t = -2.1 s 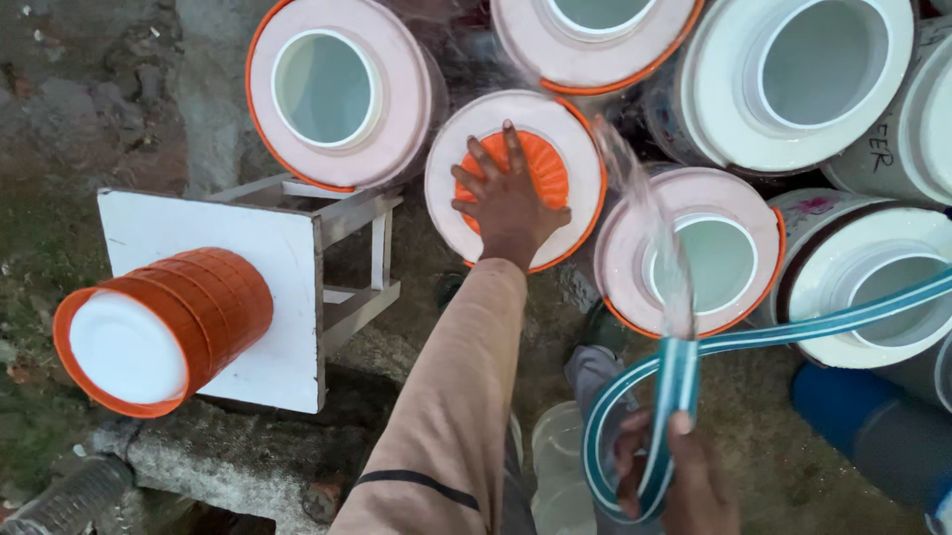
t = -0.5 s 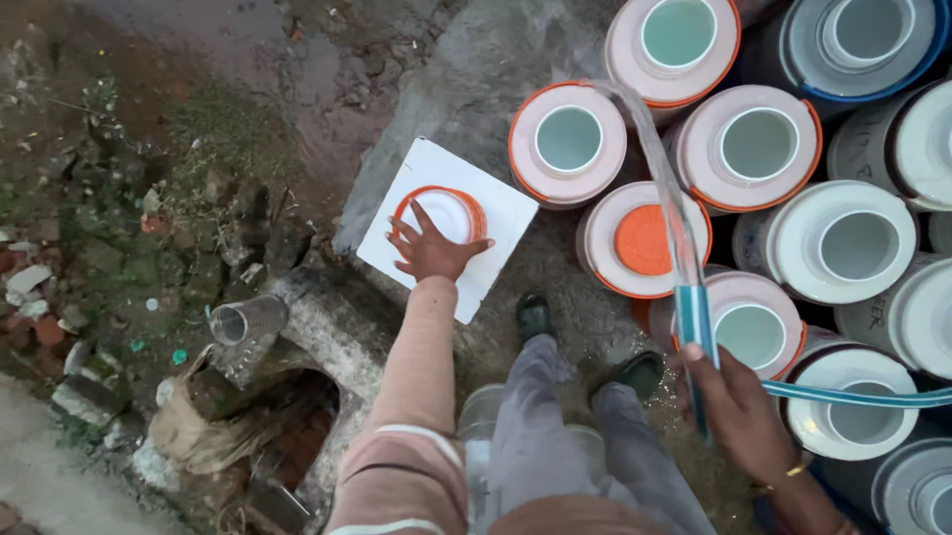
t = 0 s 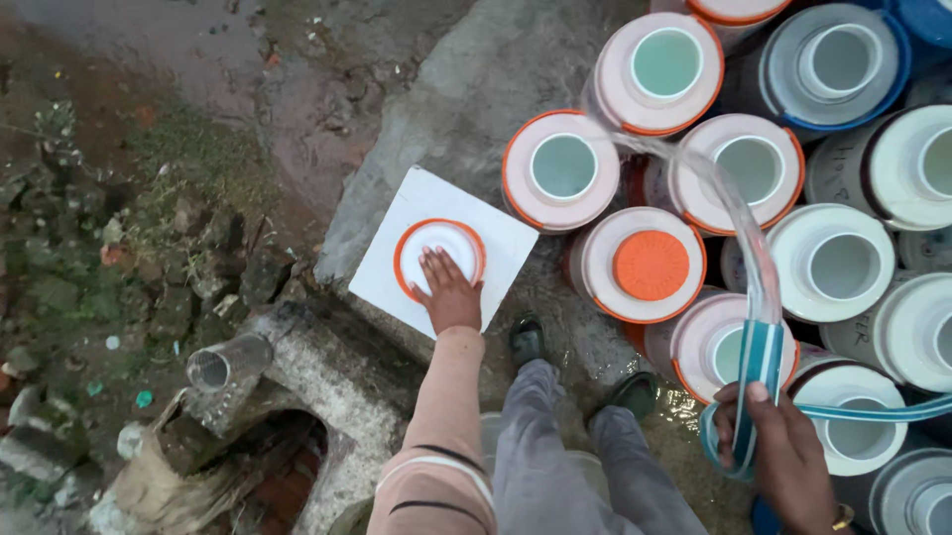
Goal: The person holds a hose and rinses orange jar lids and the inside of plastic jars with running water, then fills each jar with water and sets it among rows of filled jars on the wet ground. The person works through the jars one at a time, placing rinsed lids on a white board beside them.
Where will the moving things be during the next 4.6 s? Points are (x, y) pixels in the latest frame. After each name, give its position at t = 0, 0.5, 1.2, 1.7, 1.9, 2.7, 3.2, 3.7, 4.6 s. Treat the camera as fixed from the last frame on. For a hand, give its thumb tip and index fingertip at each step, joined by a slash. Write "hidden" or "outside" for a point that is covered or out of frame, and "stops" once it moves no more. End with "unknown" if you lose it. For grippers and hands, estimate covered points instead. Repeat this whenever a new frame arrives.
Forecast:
teal striped water hose: (760, 374) (747, 365) (832, 377) (679, 369) (529, 391) (493, 348) (644, 292) (739, 302) outside
orange ribbed jar lid: (439, 260) (481, 212) (832, 140) (497, 186) (399, 233) (302, 185) (471, 148) (626, 124) (581, 201)
left hand: (482, 280)/(436, 245) (486, 225)/(467, 200) (785, 135)/(765, 98) (503, 225)/(509, 206) (398, 264)/(376, 217) (319, 207)/(324, 178) (455, 189)/(484, 136) (579, 135)/(569, 115) (548, 198)/(525, 183)
right hand: (756, 387)/(721, 401) (752, 384)/(723, 392) (837, 403)/(788, 420) (680, 413)/(648, 367) (521, 438)/(545, 407) (490, 369)/(511, 385) (648, 315)/(653, 361) (753, 318)/(727, 355) outside/(931, 281)

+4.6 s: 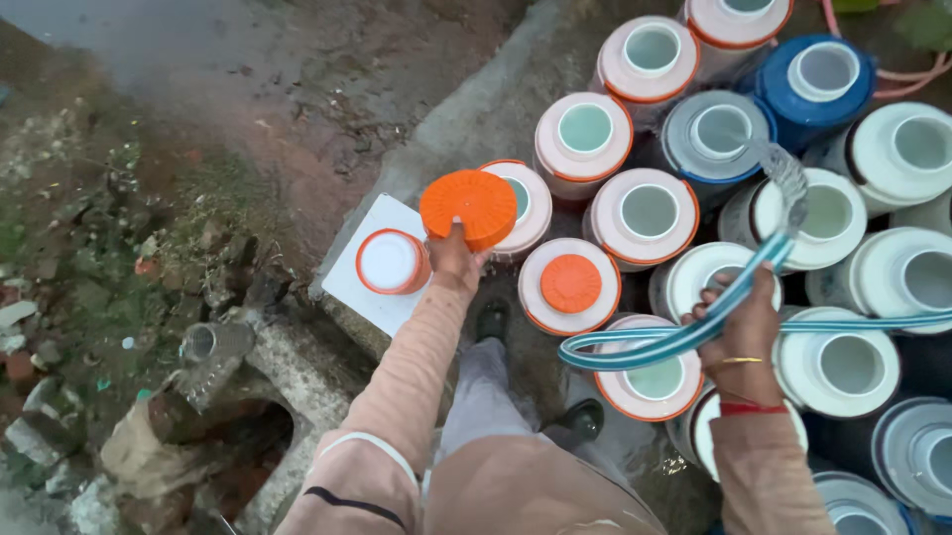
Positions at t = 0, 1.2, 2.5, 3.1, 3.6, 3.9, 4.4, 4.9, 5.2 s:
teal striped water hose: (748, 279) (651, 398) (677, 352) (745, 365) (847, 418) (831, 471) (764, 467) (770, 468) (767, 474)
orange ribbed jar lid: (467, 210) (508, 219) (506, 201) stops
left hand: (457, 213)/(447, 205) (512, 211)/(465, 213) (634, 490)/(632, 465) (709, 477)/(709, 442) (685, 457)/(695, 428) (678, 464)/(683, 442) (659, 470)/(663, 449) (655, 477)/(660, 455) (652, 480)/(655, 456)
right hand: (768, 264)/(721, 281) (662, 391)/(614, 387) (684, 352)/(651, 373) (748, 375)/(721, 358) (859, 427)/(807, 415) (835, 483)/(791, 468) (770, 477)/(730, 471) (776, 481)/(736, 474) (772, 485)/(732, 478)

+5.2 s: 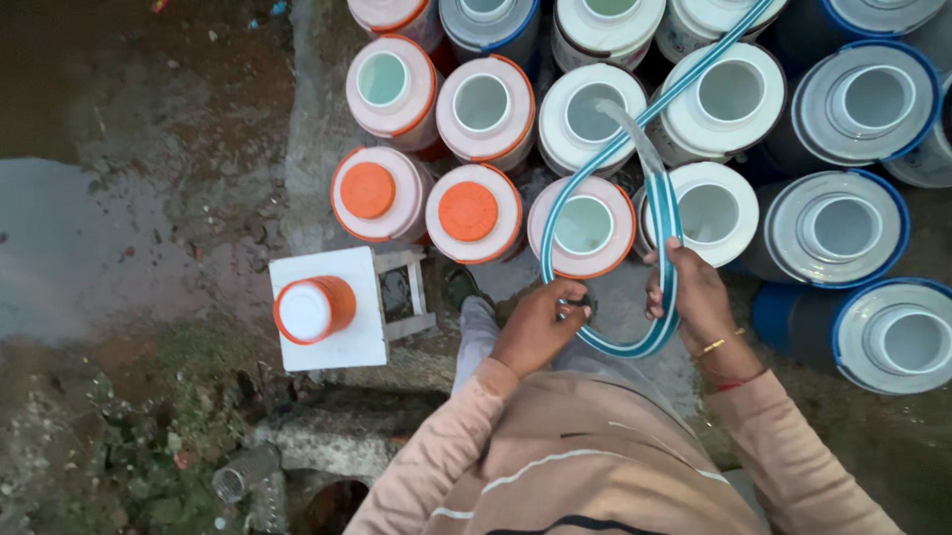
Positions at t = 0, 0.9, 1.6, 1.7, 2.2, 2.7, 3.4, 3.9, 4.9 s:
teal striped water hose: (668, 235) (565, 187) (536, 198) (539, 204) (509, 266) (495, 273) (453, 264) (525, 261) (548, 238)
left hand: (585, 314)/(580, 293) (630, 303)/(615, 276) (594, 299)/(560, 246) (593, 309)/(578, 274) (502, 328)/(503, 312) (487, 338)/(485, 330) (512, 363)/(508, 350) (535, 346)/(526, 332) (544, 346)/(536, 335)
right hand: (674, 241)/(649, 261) (566, 189)/(556, 216) (540, 199)/(531, 223) (541, 205)/(532, 230) (510, 263)/(512, 289) (495, 278)/(503, 306) (456, 269)/(470, 290) (528, 264)/(535, 289) (553, 245)/(552, 271)

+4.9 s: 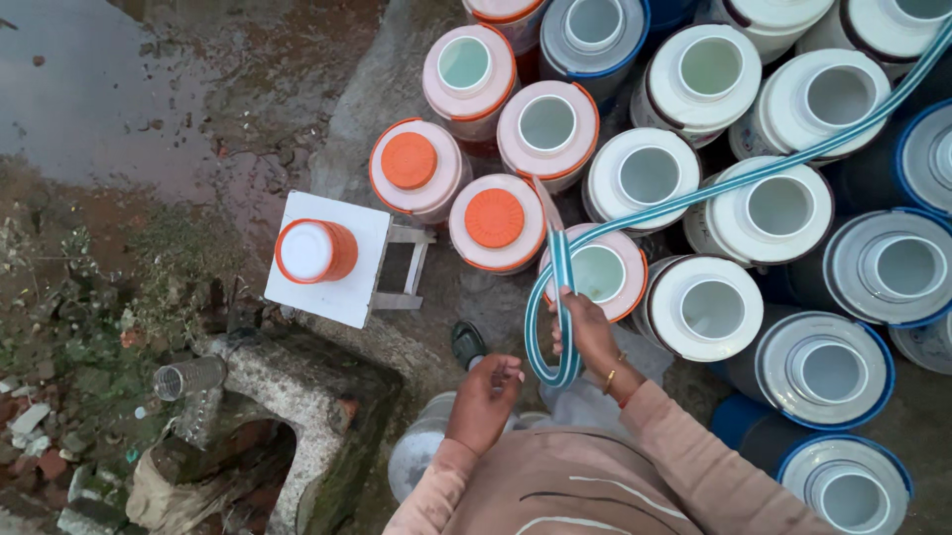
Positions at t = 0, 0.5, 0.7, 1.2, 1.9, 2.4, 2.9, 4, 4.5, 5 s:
teal striped water hose: (562, 279) (589, 279) (578, 274) (569, 288) (539, 302) (519, 289) (511, 220) (614, 311) (633, 433) (658, 525)
orange ribbed jar lid: (305, 250) (305, 250) (305, 250) (305, 250) (319, 267) (298, 242) (498, 300) (659, 421) (720, 483) outside
left hand: (519, 379)/(516, 365) (522, 365)/(521, 350) (486, 345)/(472, 328) (351, 250)/(306, 237) (360, 267)/(312, 249) (296, 245)/(289, 240) (447, 272)/(481, 266) (596, 332)/(582, 319) (612, 439)/(654, 419) (637, 517)/(680, 521)
right hand: (565, 288)/(554, 310) (592, 287)/(576, 310) (582, 288)/(567, 312) (561, 300)/(558, 312) (530, 314)/(523, 321) (505, 301)/(506, 300) (464, 311)/(503, 276) (679, 454)/(683, 417) (722, 511)/(731, 486) outside

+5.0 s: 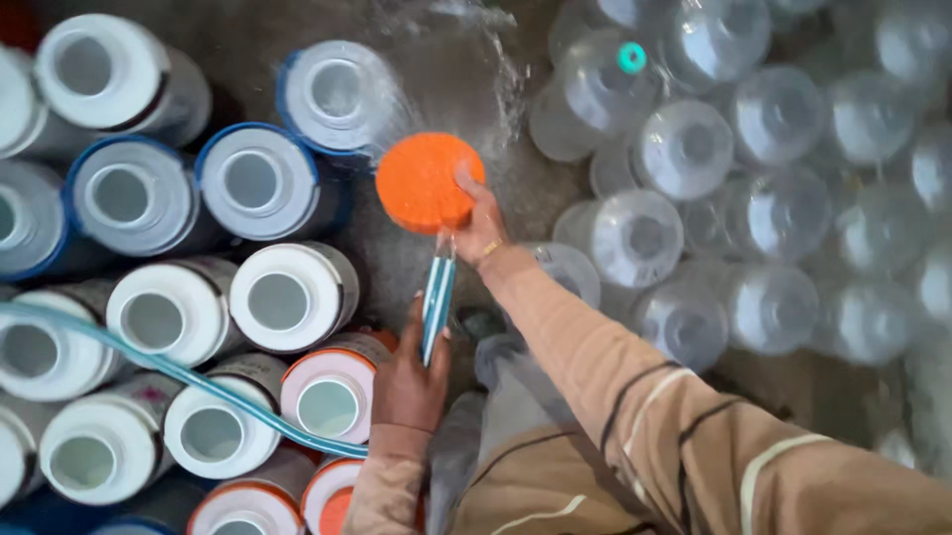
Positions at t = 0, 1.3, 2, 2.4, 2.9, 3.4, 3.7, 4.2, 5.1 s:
teal striped water hose: (436, 309) (461, 256) (465, 250) (461, 254) (459, 254) (404, 284) (352, 319) (320, 426) (393, 382)
orange ribbed jar lid: (430, 183) (483, 161) (488, 163) (491, 161) (485, 178) (493, 155) (507, 134) (394, 149) (333, 247)
left hand: (443, 333)/(417, 292) (467, 272)/(451, 236) (472, 268)/(452, 234) (470, 272)/(447, 237) (468, 273)/(444, 239) (422, 300)/(394, 276) (372, 327)/(352, 313) (341, 431)/(326, 416) (416, 414)/(373, 371)
right hand: (452, 162)/(432, 159) (494, 175)/(487, 142) (510, 156)/(497, 156) (502, 167)/(505, 152) (507, 202)/(481, 184) (516, 153)/(513, 148) (514, 141)/(527, 109) (417, 148)/(402, 136) (379, 261)/(350, 262)

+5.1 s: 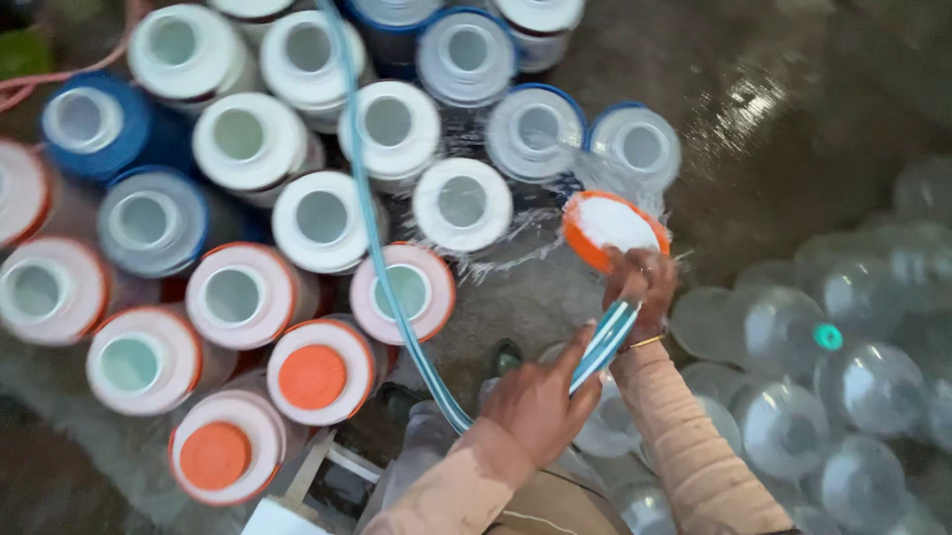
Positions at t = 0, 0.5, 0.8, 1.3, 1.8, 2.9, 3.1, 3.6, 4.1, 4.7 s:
teal striped water hose: (599, 346) (644, 304) (574, 275) (382, 323) (227, 421) (244, 388) (241, 393) (239, 379) (227, 385) (173, 368)
orange ribbed jar lid: (614, 232) (805, 305) (784, 265) (439, 237) (262, 352) (213, 455) (209, 459) (211, 464) (206, 512) outside
left hand: (596, 381)/(586, 325) (652, 327)/(638, 278) (593, 300)/(578, 308) (398, 319)/(417, 319) (231, 415)/(243, 383) (231, 460)/(198, 516) (216, 471)/(206, 491) (197, 525)/(204, 505) outside outside
right hand: (614, 270)/(606, 251) (798, 313)/(846, 316) (778, 283)/(811, 266) (476, 250)/(466, 235) (287, 345)/(284, 331) (257, 394)/(310, 405) (256, 402)/(308, 409) (258, 390)/(301, 397) (248, 393)/(268, 391) (188, 371)/(210, 373)

